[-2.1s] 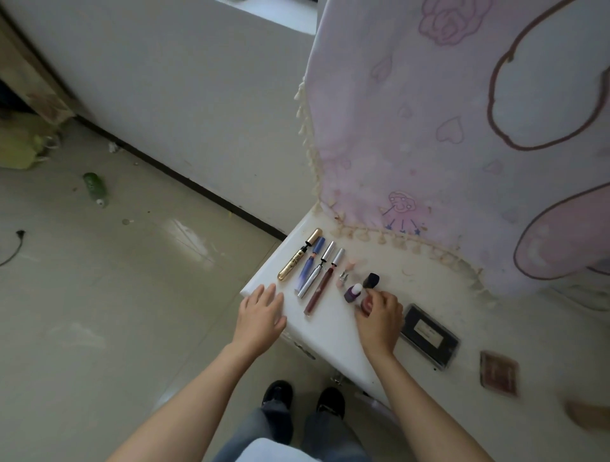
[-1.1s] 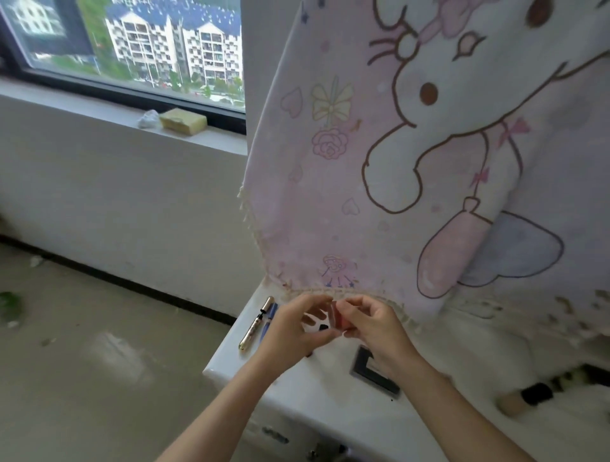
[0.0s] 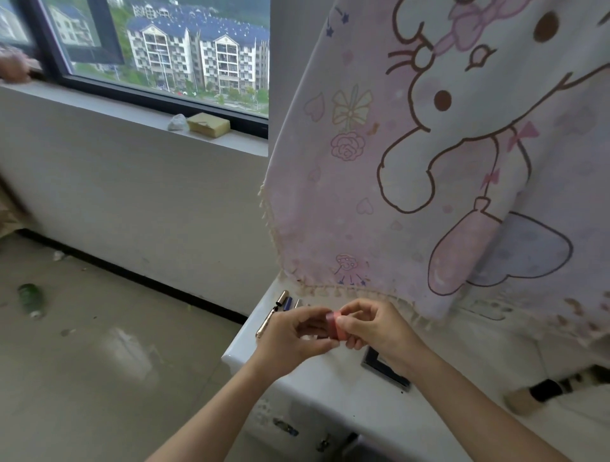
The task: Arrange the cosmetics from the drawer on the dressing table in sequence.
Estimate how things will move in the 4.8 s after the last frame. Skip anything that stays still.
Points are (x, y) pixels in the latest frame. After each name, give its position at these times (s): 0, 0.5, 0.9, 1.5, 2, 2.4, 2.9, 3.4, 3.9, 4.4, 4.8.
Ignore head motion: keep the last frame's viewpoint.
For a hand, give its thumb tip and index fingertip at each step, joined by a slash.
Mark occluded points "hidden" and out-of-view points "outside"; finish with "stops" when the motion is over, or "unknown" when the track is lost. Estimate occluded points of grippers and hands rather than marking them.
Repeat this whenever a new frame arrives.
small clear jar of red makeup: (331, 326) (330, 335) (336, 345) (353, 331) (351, 345) (331, 365) (342, 360) (338, 363) stops
round pink jar lid: (339, 326) (338, 335) (344, 345) (357, 329) (388, 325) (380, 351) (363, 339) (354, 337) (347, 346) stops
rectangular powder compact with mirror: (384, 370) (384, 370) (384, 370) (384, 370) (384, 370) (384, 370) (384, 370) (384, 370) (384, 370) (382, 356) (390, 353)
left hand: (333, 344)/(336, 315) (332, 355)/(339, 326) (348, 365)/(355, 332) (371, 349)/(371, 333) (352, 361)/(357, 332) (339, 378)/(335, 354) (345, 361)/(337, 349) (341, 360)/(330, 351) (341, 370)/(330, 359) (330, 393)/(324, 377) (326, 386)/(321, 374)
right hand: (331, 319)/(335, 319) (332, 333)/(334, 329) (340, 341)/(342, 338) (352, 314)/(358, 321) (385, 339)/(371, 307) (378, 363)/(370, 345) (364, 345)/(356, 328) (357, 343)/(347, 326) (347, 348)/(340, 333) (378, 363)/(381, 331) (389, 372)/(392, 338)

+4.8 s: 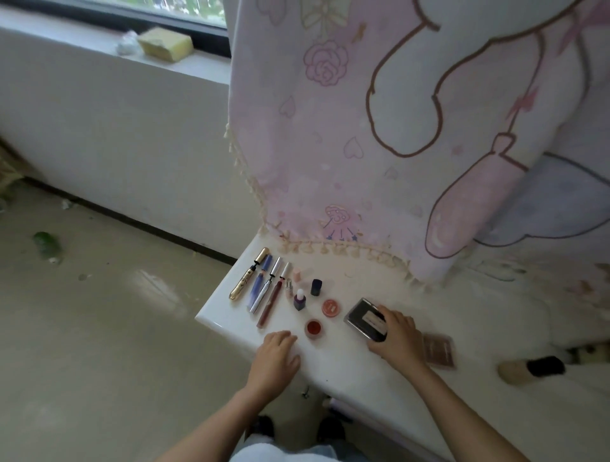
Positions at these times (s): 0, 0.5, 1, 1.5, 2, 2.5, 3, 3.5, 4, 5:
rectangular powder compact with mirror: (371, 321) (349, 285) (307, 282) (282, 274) (259, 279) (283, 323) (373, 363) (441, 401) (406, 366) (374, 342)
left hand: (298, 352)/(296, 338) (324, 289)/(334, 277) (300, 280)/(306, 259) (280, 295)/(276, 231) (259, 300)/(267, 242) (285, 336)/(295, 283) (351, 366)/(363, 315) (394, 401)/(401, 376) (373, 371)/(374, 354) (351, 350)/(339, 337)
right hand: (369, 339)/(378, 302) (350, 303)/(358, 256) (337, 286)/(323, 268) (300, 291)/(299, 247) (281, 296)/(281, 258) (313, 330)/(320, 295) (413, 339)/(390, 342) (451, 356)/(437, 361) (418, 331)/(406, 333) (391, 317)/(385, 319)

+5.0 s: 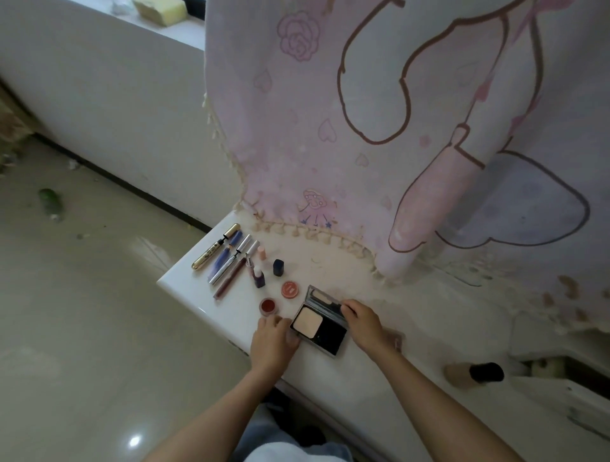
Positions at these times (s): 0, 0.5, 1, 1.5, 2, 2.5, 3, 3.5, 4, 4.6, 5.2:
small clear eyeshadow palette: (394, 340) (394, 340) (385, 347) (406, 326) (420, 299) (401, 272) (404, 278) (406, 277) (412, 288) (411, 320) (379, 361)
left hand: (300, 332)/(292, 318) (299, 374)/(290, 343) (290, 377)/(284, 340) (315, 314)/(319, 306) (412, 329)/(416, 268) (408, 308)/(398, 257) (400, 297)/(406, 249) (386, 292)/(404, 244) (392, 302)/(411, 252) (389, 331)/(400, 291) (369, 376)/(364, 346)
right hand: (344, 305)/(340, 306) (338, 312)/(343, 298) (380, 361)/(390, 327) (400, 345)/(411, 299) (419, 323)/(428, 270) (392, 288)/(410, 247) (401, 298)/(408, 258) (405, 296)/(410, 265) (416, 310)/(419, 280) (437, 304)/(437, 305) (409, 342)/(403, 343)

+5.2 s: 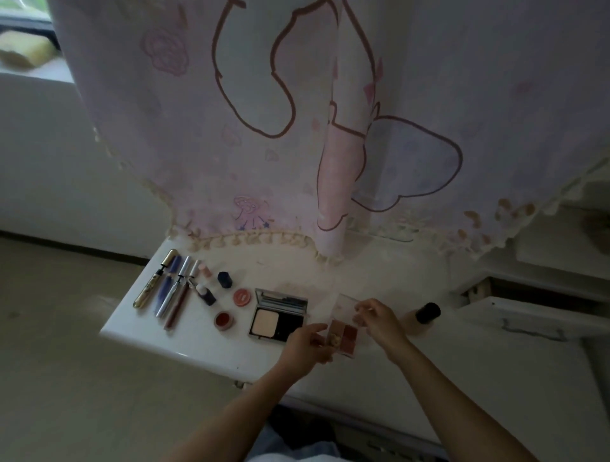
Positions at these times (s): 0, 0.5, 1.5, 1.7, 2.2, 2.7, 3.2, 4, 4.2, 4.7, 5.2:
beige foundation bottle: (411, 323) (411, 323) (411, 323) (411, 323) (412, 325) (371, 347) (394, 359) (305, 343) (279, 332) (244, 349) (240, 309)
black bottle cap: (428, 312) (428, 312) (428, 312) (428, 312) (426, 316) (402, 324) (422, 332) (345, 352) (301, 321) (260, 317) (329, 245)
left hand: (331, 352)/(323, 326) (328, 349)/(319, 341) (316, 415)/(314, 387) (314, 417)/(309, 390) (316, 402)/(307, 394) (375, 349)/(356, 290) (403, 352)/(394, 321) (310, 348)/(292, 333) (274, 326)/(265, 324) (257, 341)/(247, 364) (267, 310)/(250, 311)
right hand: (360, 309)/(354, 311) (352, 321)/(346, 319) (378, 315)/(377, 295) (415, 311)/(416, 297) (420, 318)/(417, 304) (375, 324)/(379, 312) (380, 310)/(413, 336) (320, 296)/(351, 329) (290, 275)/(316, 300) (250, 278)/(274, 289) (322, 210)/(334, 224)

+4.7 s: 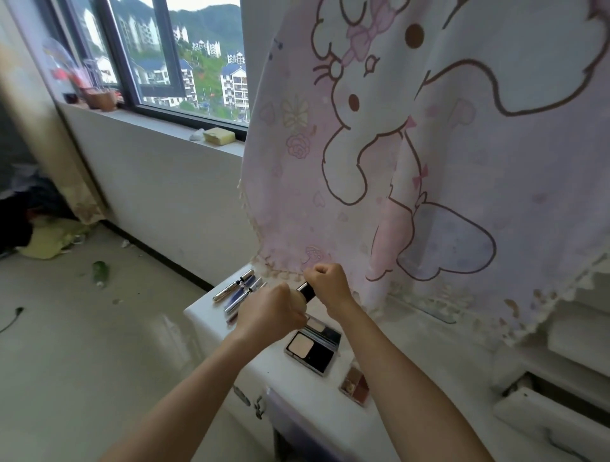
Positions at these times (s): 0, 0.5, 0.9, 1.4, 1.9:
beige foundation bottle: (293, 300) (297, 281) (347, 308) (409, 386) (409, 406)
black bottle cap: (307, 291) (364, 262) (426, 300) (483, 400) (499, 432)
left hand: (299, 313)/(291, 314) (311, 296)/(301, 291) (356, 327)/(356, 306) (414, 400)/(417, 381) (420, 419)/(414, 406)
right hand: (306, 276)/(321, 280) (366, 245)/(372, 254) (429, 283)/(434, 280) (486, 387)/(493, 383) (498, 437)/(508, 424)

